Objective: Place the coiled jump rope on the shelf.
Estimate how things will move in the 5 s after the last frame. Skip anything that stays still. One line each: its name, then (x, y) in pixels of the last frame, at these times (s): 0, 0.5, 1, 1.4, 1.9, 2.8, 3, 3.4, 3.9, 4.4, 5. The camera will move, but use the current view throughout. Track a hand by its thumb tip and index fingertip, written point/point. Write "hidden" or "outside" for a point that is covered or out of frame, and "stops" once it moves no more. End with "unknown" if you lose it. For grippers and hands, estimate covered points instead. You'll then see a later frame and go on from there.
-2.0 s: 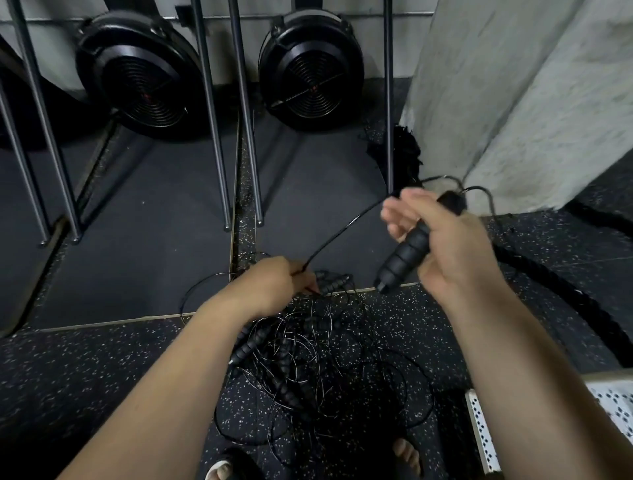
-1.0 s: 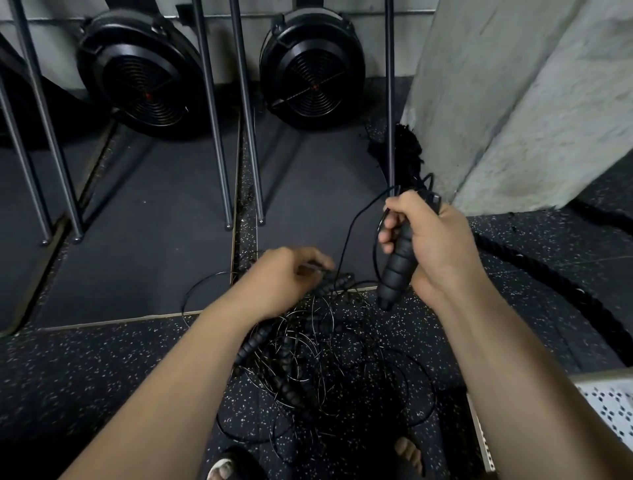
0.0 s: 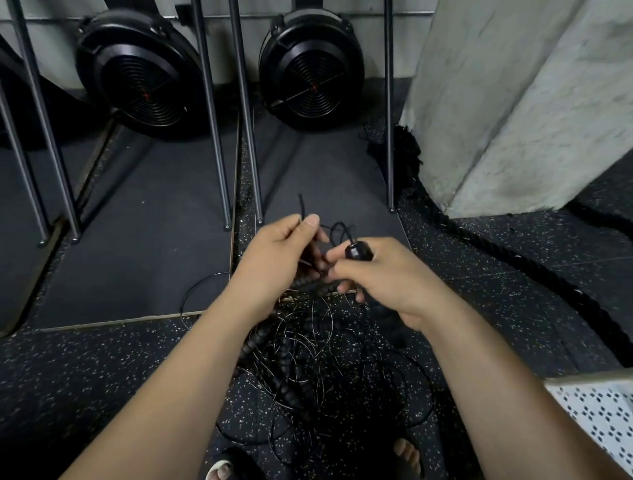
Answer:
black jump rope with ribbed handles: (360, 257) (378, 273) (396, 260) (358, 255) (389, 264) (359, 253) (360, 247) (392, 257) (388, 276) (352, 249) (379, 273)
left hand: (313, 219)/(322, 243) (313, 222)/(336, 247) (345, 274)/(348, 286) (310, 222)/(323, 224) (333, 272)/(350, 267) (313, 222)/(326, 225) (300, 209)/(315, 209) (358, 286)/(368, 285) (333, 241)/(336, 255) (288, 202)/(304, 208) (336, 247)/(354, 253)
right hand: (333, 274)/(326, 265) (339, 237)/(339, 240) (374, 210)/(371, 205) (335, 270)/(336, 270) (350, 224)/(354, 223) (334, 266)/(340, 268) (331, 253)/(342, 259) (366, 204)/(371, 210) (349, 242)/(347, 243) (322, 254)/(340, 262) (350, 213)/(360, 231)

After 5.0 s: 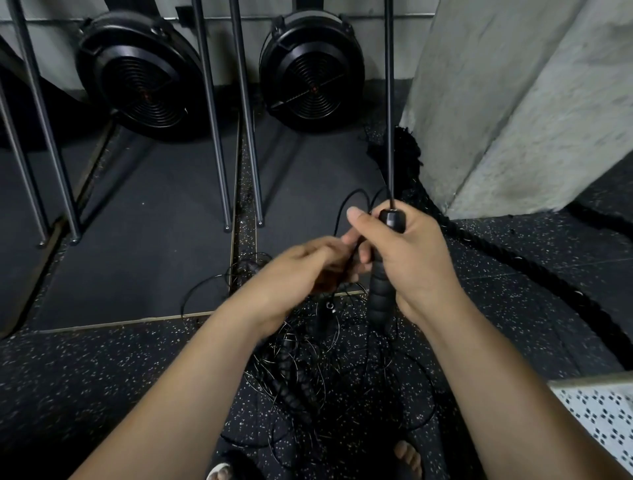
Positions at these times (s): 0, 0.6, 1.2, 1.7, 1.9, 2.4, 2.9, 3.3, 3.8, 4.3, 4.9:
black jump rope with ribbed handles: (382, 275) (388, 279) (341, 265) (376, 277) (370, 289) (345, 286) (344, 257) (339, 254) (337, 253) (329, 235) (293, 248)
left hand: (338, 249)/(357, 255) (343, 238)/(353, 257) (288, 201)/(305, 207) (352, 252)/(364, 270) (357, 265)/(358, 263) (336, 254)/(340, 246) (331, 231)/(337, 223) (324, 227)/(331, 216) (319, 230)/(328, 221) (312, 215)/(316, 212) (254, 182)/(279, 205)
right hand: (353, 215)/(363, 234) (355, 224)/(355, 235) (308, 272)/(315, 278) (348, 213)/(359, 230) (363, 202)/(358, 215) (352, 249)/(347, 240) (358, 216)/(358, 200) (351, 214)/(346, 214) (349, 214)/(342, 215) (303, 260)/(318, 206) (286, 296)/(283, 227)

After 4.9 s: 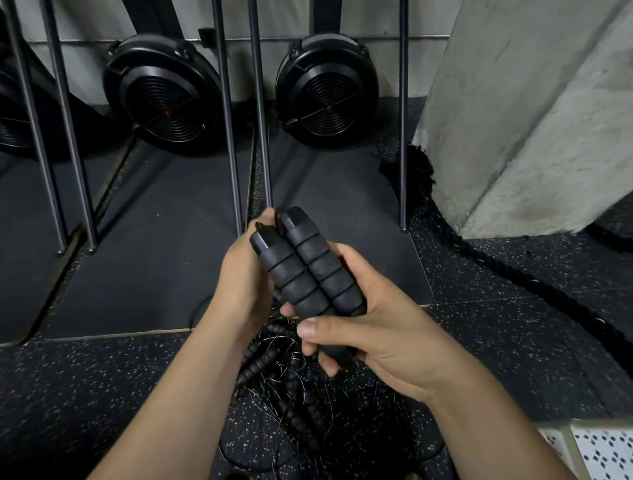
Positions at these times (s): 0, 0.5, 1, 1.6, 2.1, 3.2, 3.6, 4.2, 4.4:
black jump rope with ribbed handles: (309, 277) (357, 249) (372, 271) (333, 337) (372, 273) (371, 247) (373, 280) (334, 320) (364, 241)
left hand: (272, 209)/(295, 230) (339, 273)/(342, 303) (334, 247)/(330, 278) (359, 275)/(348, 314) (341, 248)/(324, 302) (342, 253)/(343, 296) (340, 255)/(326, 301) (348, 252)/(332, 283) (340, 246)/(336, 297)
right hand: (301, 330)/(299, 257) (338, 289)/(355, 220) (365, 313)/(367, 251) (359, 399)/(315, 330) (366, 311)/(377, 276) (357, 286)/(372, 253) (367, 315)/(381, 286) (366, 377)/(340, 323) (373, 292)/(360, 257)

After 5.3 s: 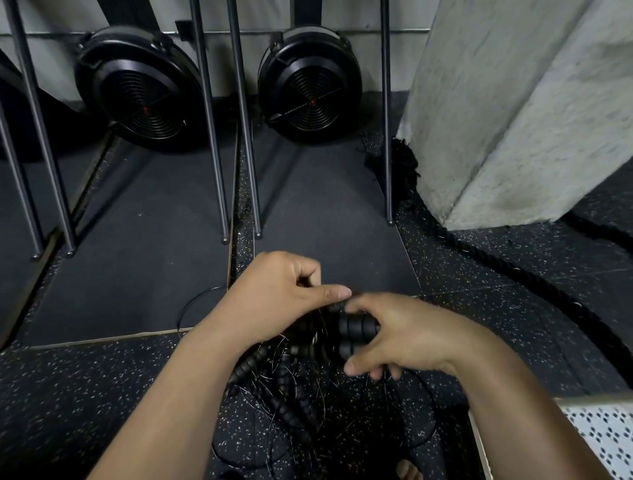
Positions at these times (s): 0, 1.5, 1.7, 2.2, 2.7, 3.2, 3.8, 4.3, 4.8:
black jump rope with ribbed handles: (331, 335) (330, 304) (308, 350) (326, 249) (373, 228) (313, 333) (338, 218) (347, 250) (381, 232)
left hand: (351, 292)/(303, 303) (344, 287)/(308, 293) (346, 309)/(315, 303) (314, 273)/(291, 291) (346, 283)/(329, 302) (333, 304)/(316, 291) (338, 251)/(352, 275) (331, 295)/(329, 314) (334, 268)/(353, 270)
right hand: (348, 372)/(340, 328) (340, 316)/(341, 302) (335, 356)/(319, 335) (365, 281)/(343, 259) (378, 253)/(404, 236) (344, 345)/(350, 317) (368, 246)/(359, 228) (344, 301)/(372, 239) (358, 265)/(362, 235)

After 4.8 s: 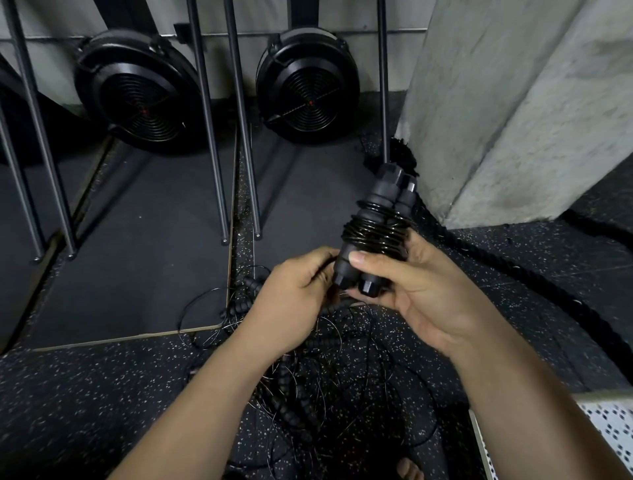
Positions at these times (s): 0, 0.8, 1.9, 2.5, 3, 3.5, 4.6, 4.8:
black jump rope with ribbed handles: (377, 231) (352, 228) (326, 241) (302, 254) (295, 260) (350, 221) hidden hidden
left hand: (331, 267)/(349, 270) (316, 268)/(337, 272) (290, 214)/(325, 235) (280, 202)/(301, 231) (273, 198)/(289, 230) (336, 232)/(323, 194) unknown
right hand: (354, 264)/(358, 234) (334, 268)/(360, 233) (314, 281)/(322, 243) (315, 280)/(321, 273) (314, 271)/(304, 279) (359, 240)/(347, 231) unknown

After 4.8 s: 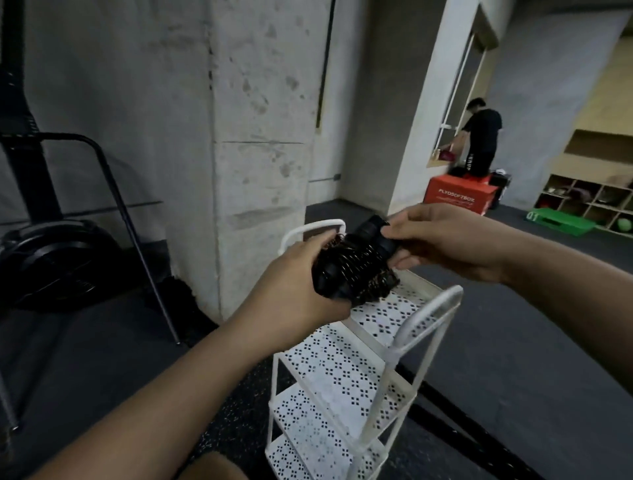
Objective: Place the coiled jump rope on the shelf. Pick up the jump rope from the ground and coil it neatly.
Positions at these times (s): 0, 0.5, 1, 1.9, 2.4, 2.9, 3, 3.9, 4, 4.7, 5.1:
black jump rope with ribbed handles: (354, 261) (400, 290) (401, 306) hidden hidden hidden hidden hidden hidden hidden hidden
black jump rope with ribbed handles: hidden hidden hidden hidden hidden outside outside (131, 468) (132, 461) (102, 443) (76, 384)
left hand: (347, 304)/(348, 235) (392, 319)/(383, 272) (399, 323)/(381, 284) (126, 406)/(129, 416) outside outside/(124, 474) outside/(127, 470) (128, 479)/(130, 461) (129, 477)/(127, 453) (109, 459)/(107, 448) (80, 464)/(84, 463)
right hand: (385, 234)/(384, 240) (427, 268)/(428, 273) (423, 289)/(436, 296) (148, 380)/(168, 368) (167, 457)/(167, 459) outside/(174, 476) outside (132, 472)/(137, 461) (131, 467)/(135, 456) (98, 431)/(107, 429) (68, 358)/(82, 362)

